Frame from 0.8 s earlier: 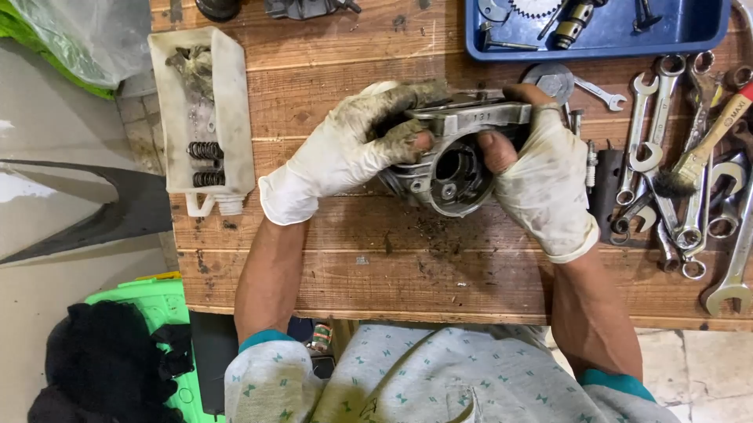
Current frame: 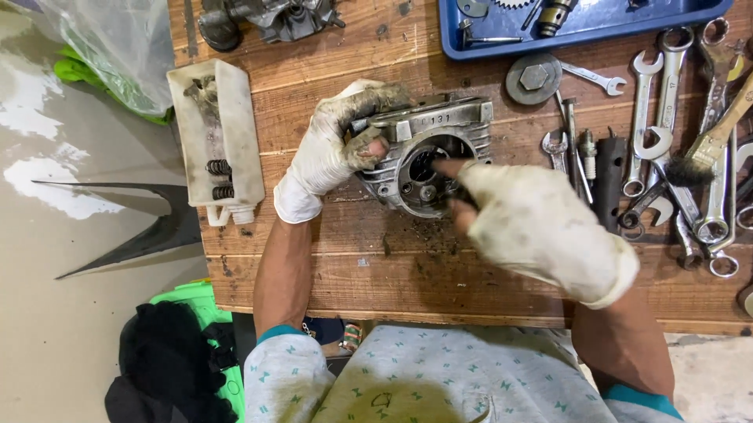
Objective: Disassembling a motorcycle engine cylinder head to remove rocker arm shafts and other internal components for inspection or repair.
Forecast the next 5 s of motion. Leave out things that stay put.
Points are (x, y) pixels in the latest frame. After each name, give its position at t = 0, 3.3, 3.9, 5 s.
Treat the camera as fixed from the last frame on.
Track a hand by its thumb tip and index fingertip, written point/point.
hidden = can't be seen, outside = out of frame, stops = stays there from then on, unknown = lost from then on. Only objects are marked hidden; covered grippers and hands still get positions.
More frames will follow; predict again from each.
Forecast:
silver finned cylinder head: (426, 155) (435, 132) (428, 142) (425, 145)
steel camshaft with bearing: (555, 14) outside (555, 153) (432, 171)
right hand: (447, 196)/(430, 161) outside (583, 154)/(591, 114) (422, 187)/(438, 152)

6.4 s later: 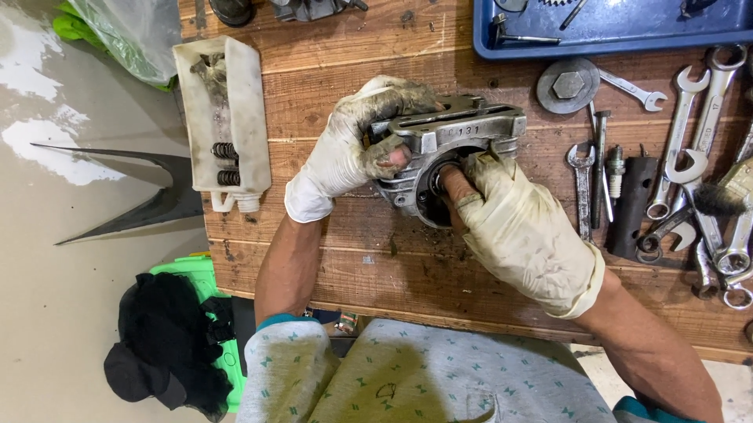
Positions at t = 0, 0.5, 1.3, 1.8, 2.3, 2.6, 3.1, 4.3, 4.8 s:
silver finned cylinder head: (448, 155) (450, 157) (457, 147) (459, 150) (462, 146) (464, 143) (462, 147) (458, 151) (454, 155)
steel camshaft with bearing: (444, 180) (446, 181) (445, 174) (445, 177) (473, 181) (463, 182) (461, 181) (445, 176) (446, 178)
left hand: (408, 157)/(430, 104) (406, 155)/(432, 106) (422, 156)/(432, 91) (426, 161)/(446, 108) (427, 161)/(444, 109) (427, 159)/(446, 108) (427, 161)/(446, 109) (425, 163)/(440, 112) (437, 174)/(443, 110)
right hand: (457, 200)/(446, 167) (464, 200)/(457, 161) (478, 199)/(433, 173) (470, 199)/(448, 176) (494, 208)/(495, 174) (488, 202)/(485, 171) (478, 200)/(480, 170) (450, 192)/(457, 168) (446, 193)/(456, 166)

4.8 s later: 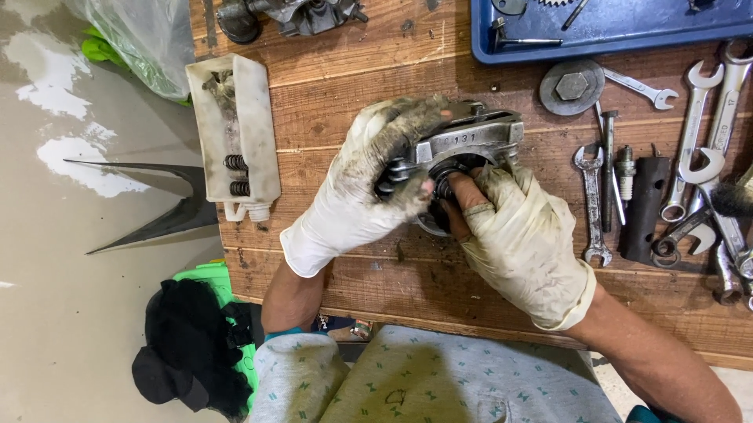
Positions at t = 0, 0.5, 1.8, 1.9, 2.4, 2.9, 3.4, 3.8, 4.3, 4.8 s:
silver finned cylinder head: (452, 161) (457, 165) (455, 171) (456, 171) (453, 177) (455, 174) (460, 176) (460, 170) stops
steel camshaft with bearing: (446, 183) (448, 177) (448, 185) (447, 185) (443, 188) (444, 185) (457, 188) stops
left hand: (433, 181)/(438, 118) (435, 181)/(445, 105) (429, 194)/(445, 107) (432, 197)/(441, 104) (432, 195)/(440, 109) (433, 192)/(441, 104) (434, 195)/(436, 100) (455, 193)/(452, 166) (465, 195)/(450, 172) (454, 194)/(453, 170)
right hand: (446, 198)/(455, 172) (482, 206)/(446, 173) (484, 204)/(447, 186) (486, 196)/(448, 188) (475, 197)/(455, 177) (466, 199)/(458, 192) (498, 188)/(502, 176) (489, 217)/(483, 200) (484, 219)/(476, 201) (484, 222)/(482, 189)

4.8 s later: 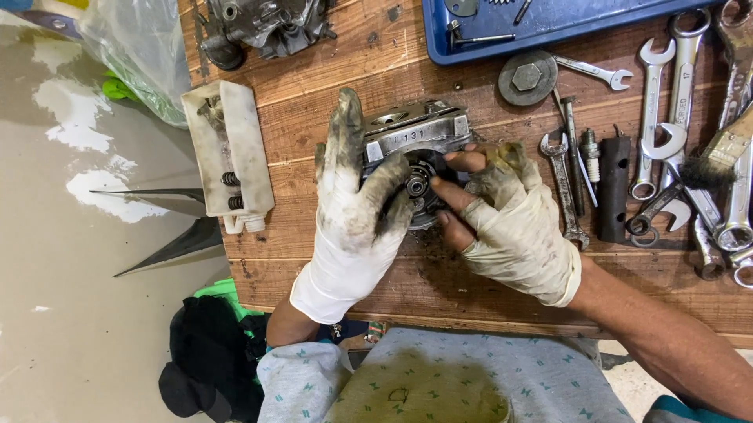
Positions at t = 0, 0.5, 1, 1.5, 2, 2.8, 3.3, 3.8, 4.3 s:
left hand: (407, 186)/(401, 163) (397, 184)/(400, 163) (395, 183)/(405, 159) (404, 198)/(397, 176) (412, 208)/(409, 176) (413, 200)/(405, 172) (418, 211)/(405, 167) (417, 211)/(408, 163) (413, 206)/(408, 158)
right hand: (445, 211)/(437, 179) (441, 209)/(425, 183) (448, 207)/(431, 177) (437, 216)/(425, 189) (431, 217)/(424, 186) (427, 217)/(419, 182) (437, 211)/(428, 181) (433, 212)/(429, 185) (437, 203)/(434, 183)

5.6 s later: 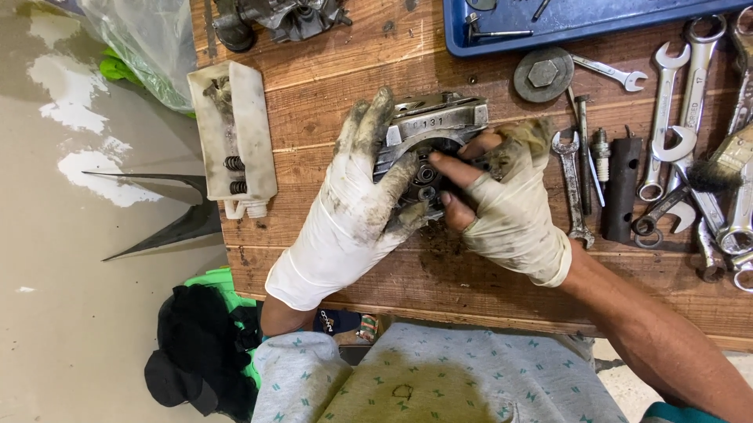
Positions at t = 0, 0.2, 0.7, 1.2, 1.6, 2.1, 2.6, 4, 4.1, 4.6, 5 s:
left hand: (428, 199)/(421, 151) (429, 199)/(424, 150) (426, 197)/(424, 150) (427, 200)/(420, 150) (396, 180)/(426, 141) (383, 176)/(396, 122) (385, 176)/(396, 122) (387, 168)/(394, 113) stops

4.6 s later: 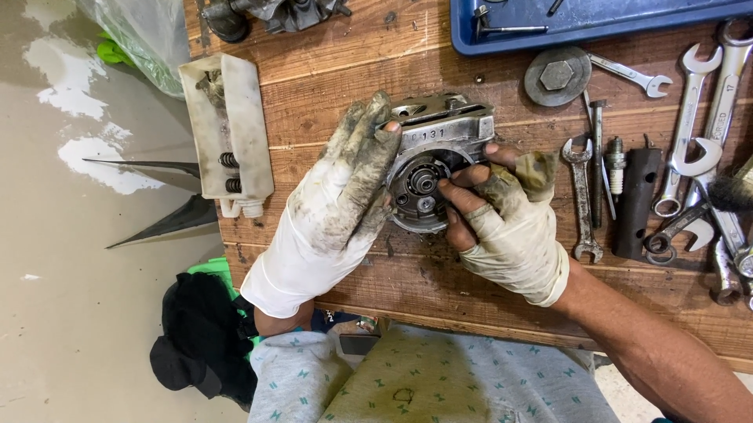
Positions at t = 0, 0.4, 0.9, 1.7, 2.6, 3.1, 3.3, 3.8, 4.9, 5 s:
left hand: (382, 189)/(392, 134) (382, 191)/(392, 133) (385, 192)/(393, 135) (391, 190)/(395, 134) (387, 190)/(396, 136) (385, 191)/(393, 135) (386, 190)/(392, 135) (380, 192)/(388, 137) (353, 86)/(378, 96) (358, 86)/(371, 105)
right hand: (460, 206)/(444, 185) (459, 206)/(444, 186) (462, 205)/(445, 185) (462, 205)/(447, 185) (462, 207)/(443, 182) (449, 211)/(432, 176) (453, 208)/(432, 177) (459, 209)/(437, 177) (442, 234)/(431, 189) (439, 234)/(430, 189)

